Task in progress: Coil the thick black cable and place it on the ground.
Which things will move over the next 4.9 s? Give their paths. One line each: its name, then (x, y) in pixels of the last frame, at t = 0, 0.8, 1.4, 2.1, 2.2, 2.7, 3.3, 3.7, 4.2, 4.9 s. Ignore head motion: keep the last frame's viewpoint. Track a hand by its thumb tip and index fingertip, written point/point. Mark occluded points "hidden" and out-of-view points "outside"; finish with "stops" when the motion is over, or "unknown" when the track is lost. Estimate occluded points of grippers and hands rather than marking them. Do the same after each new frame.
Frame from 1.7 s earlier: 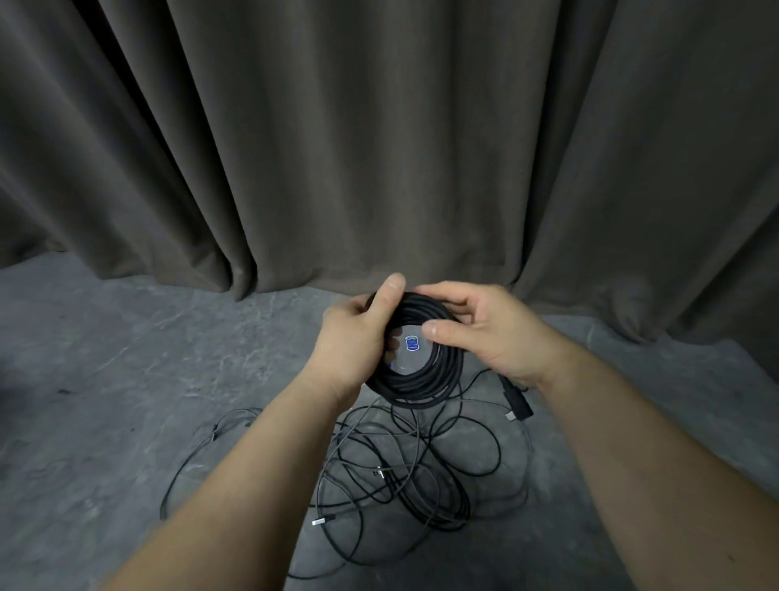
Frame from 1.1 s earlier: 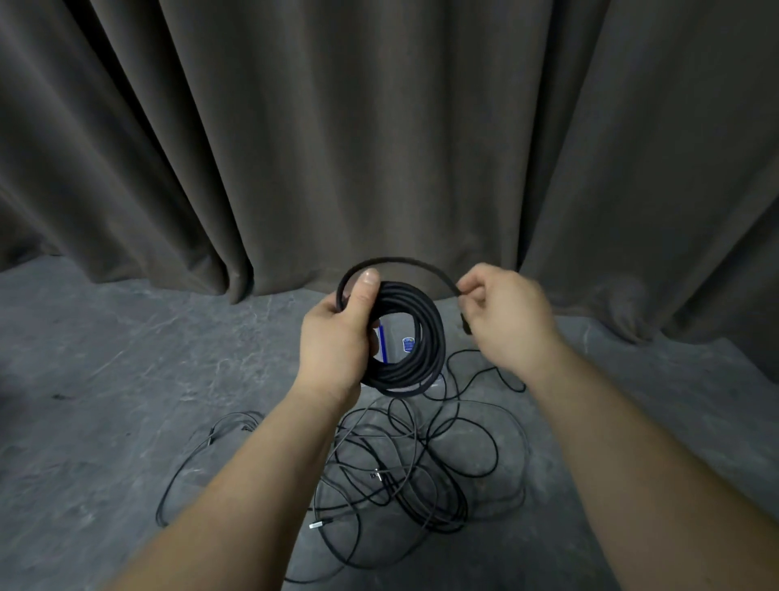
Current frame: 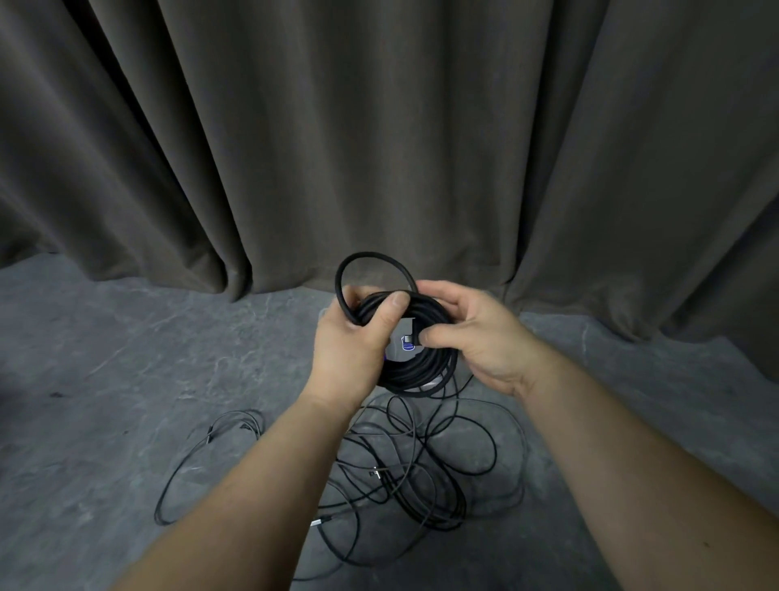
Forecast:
thick black cable: (408, 341) (408, 341) (389, 318) (390, 317) (390, 318) (386, 314) (344, 309) (362, 316) (367, 320) (393, 331)
left hand: (400, 292)/(392, 292) (412, 301)/(402, 302) (377, 282)/(369, 288) (374, 277)/(370, 288) (375, 278)/(371, 289) (383, 280)/(372, 285) (341, 273)/(320, 285) (368, 287)/(321, 282) (365, 287)/(346, 286) (357, 279)/(373, 303)
right hand: (422, 343)/(407, 298) (426, 343)/(405, 285) (415, 307)/(421, 278) (399, 328)/(405, 299) (400, 329)/(408, 300) (404, 307)/(408, 301) (434, 312)/(440, 324) (462, 270)/(467, 283) (409, 318)/(415, 327) (437, 284)/(430, 307)

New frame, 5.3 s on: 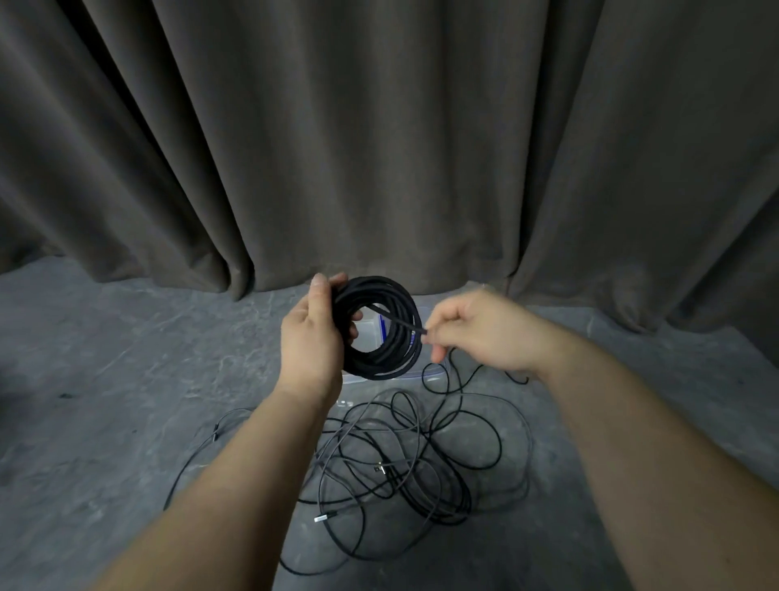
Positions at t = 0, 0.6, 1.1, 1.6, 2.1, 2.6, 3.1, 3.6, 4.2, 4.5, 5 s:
thick black cable: (376, 327) (382, 323) (418, 308) (422, 358) (389, 296) (387, 291) (394, 297) (389, 311) (390, 309) (387, 309) (383, 306)
left hand: (320, 275)/(355, 277) (317, 268)/(359, 276) (367, 283)/(393, 278) (418, 303)/(421, 321) (399, 300)/(376, 282) (420, 305)/(384, 275) (394, 290)/(381, 271) (391, 307)/(377, 306) (375, 312)/(376, 307) (379, 294)/(373, 303) (367, 290)/(356, 305)
right hand: (422, 336)/(425, 352) (421, 272)/(420, 303) (445, 252)/(431, 275) (407, 295)/(415, 292) (437, 255)/(431, 288) (396, 288)/(403, 264) (404, 288)/(400, 246) (383, 293)/(390, 301) (399, 293)/(393, 299) (395, 296)/(391, 307) (384, 304)/(380, 291)

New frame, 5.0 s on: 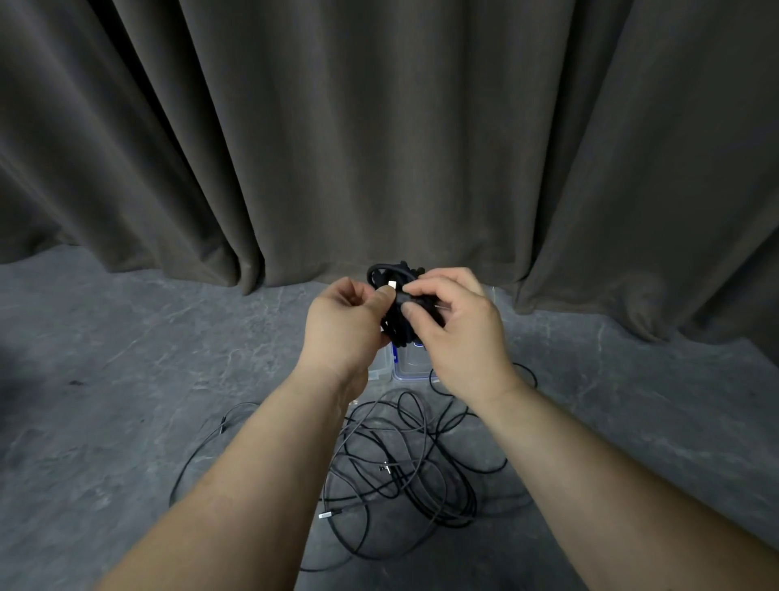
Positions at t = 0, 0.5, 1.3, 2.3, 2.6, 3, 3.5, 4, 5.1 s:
thick black cable: (403, 305) (411, 293) (413, 293) (421, 338) (424, 333) (416, 334) (411, 305) (400, 297) (391, 307)
left hand: (387, 287)/(377, 302) (400, 284)/(389, 289) (389, 291)/(397, 280) (413, 317)/(409, 288) (403, 296)/(411, 285) (391, 278)/(403, 268) (386, 280)/(388, 263) (372, 274)/(367, 272) (387, 322)/(363, 298)
right hand: (404, 303)/(400, 289) (405, 296)/(404, 284) (418, 290)/(405, 271) (408, 320)/(401, 275) (417, 307)/(415, 273) (410, 295)/(412, 269) (432, 290)/(431, 264) (408, 360)/(431, 254) (409, 332)/(415, 292)

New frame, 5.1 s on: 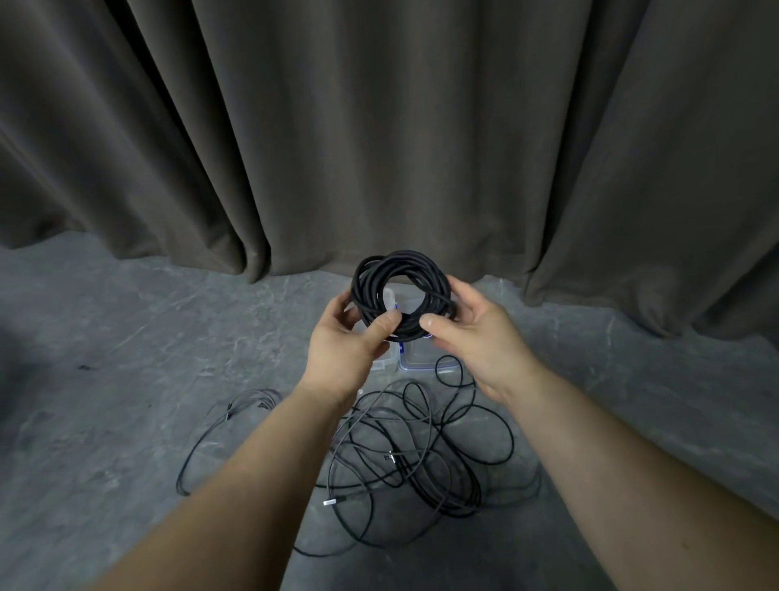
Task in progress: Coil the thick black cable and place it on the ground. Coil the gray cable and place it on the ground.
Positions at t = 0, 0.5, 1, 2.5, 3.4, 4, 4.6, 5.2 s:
thick black cable: (402, 295) (344, 327) (308, 368) (320, 386) (306, 391) (306, 391) (306, 391) hidden
gray braided cable: (355, 422) (355, 422) (355, 422) (355, 422) (355, 422) (218, 443) (223, 395) (381, 372)
left hand: (396, 311)/(372, 285) (334, 345)/(311, 319) (307, 385)/(299, 383) (323, 394)/(320, 399) (254, 441)/(251, 428) (246, 434)/(239, 414) (266, 376)/(263, 358) (349, 351)/(353, 368)
right hand: (419, 321)/(426, 280) (357, 346)/(368, 320) (344, 387)/(345, 372) (360, 385)/(362, 350) (297, 429)/(287, 416) (265, 425)/(262, 411) (283, 384)/(271, 377) (404, 366)/(410, 355)

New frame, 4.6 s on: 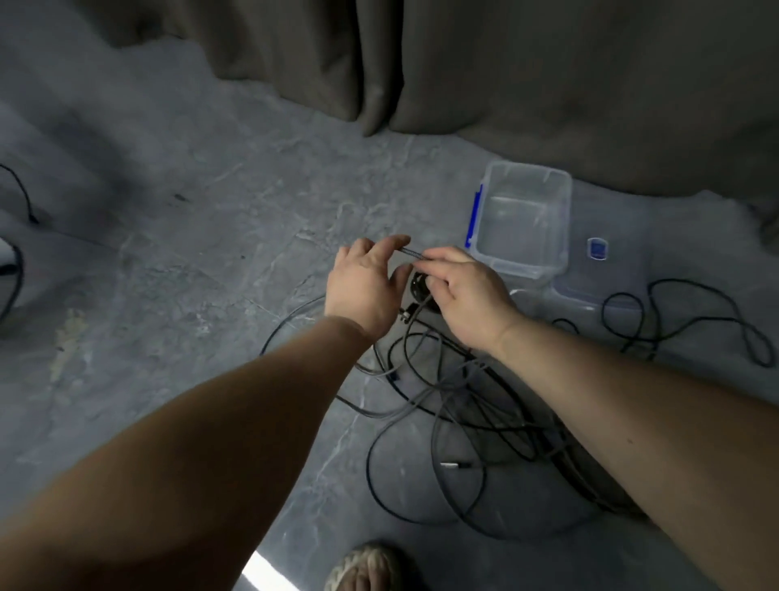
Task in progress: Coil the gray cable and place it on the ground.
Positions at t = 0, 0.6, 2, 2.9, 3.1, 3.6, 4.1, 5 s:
left hand: (409, 257)/(405, 229) outside outside outside outside outside outside outside
right hand: (431, 275)/(411, 260) outside outside outside outside outside outside outside

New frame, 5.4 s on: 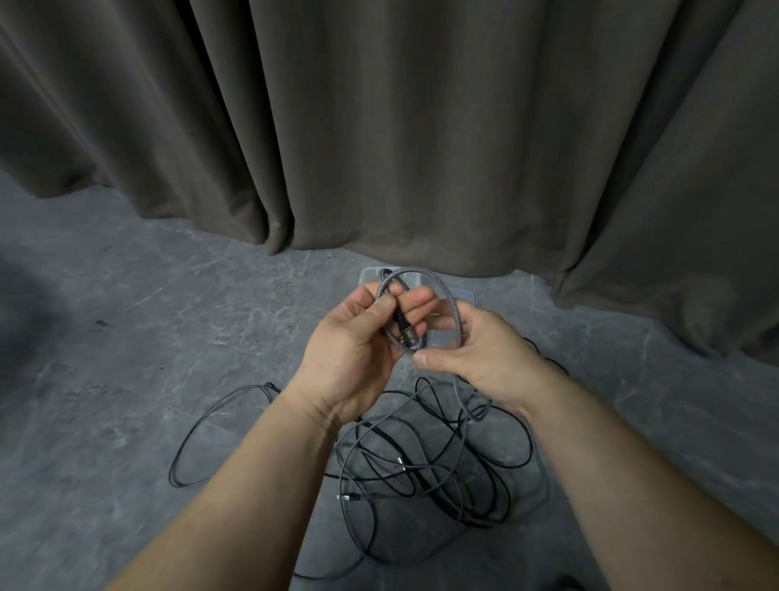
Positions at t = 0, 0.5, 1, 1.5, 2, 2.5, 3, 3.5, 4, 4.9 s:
gray braided cable: (417, 312) (420, 310) (422, 310) (413, 321) (341, 267) (377, 324) (421, 333) (425, 330) (429, 328) (421, 314)
left hand: (396, 297)/(406, 289) (392, 291)/(404, 287) (398, 293)/(410, 295) (383, 282)/(404, 320) (271, 256)/(298, 256) (361, 290)/(368, 313) (398, 298)/(418, 332) (391, 290)/(416, 327) (419, 294)/(434, 329) (397, 289)/(423, 301)
right hand: (410, 359)/(412, 307) (406, 357)/(420, 276) (409, 348)/(421, 284) (435, 302)/(421, 286) (458, 319)/(461, 325) (410, 358)/(392, 367) (410, 310)/(439, 314) (441, 289)/(440, 292) (444, 279)/(417, 305) (440, 285)/(423, 296)

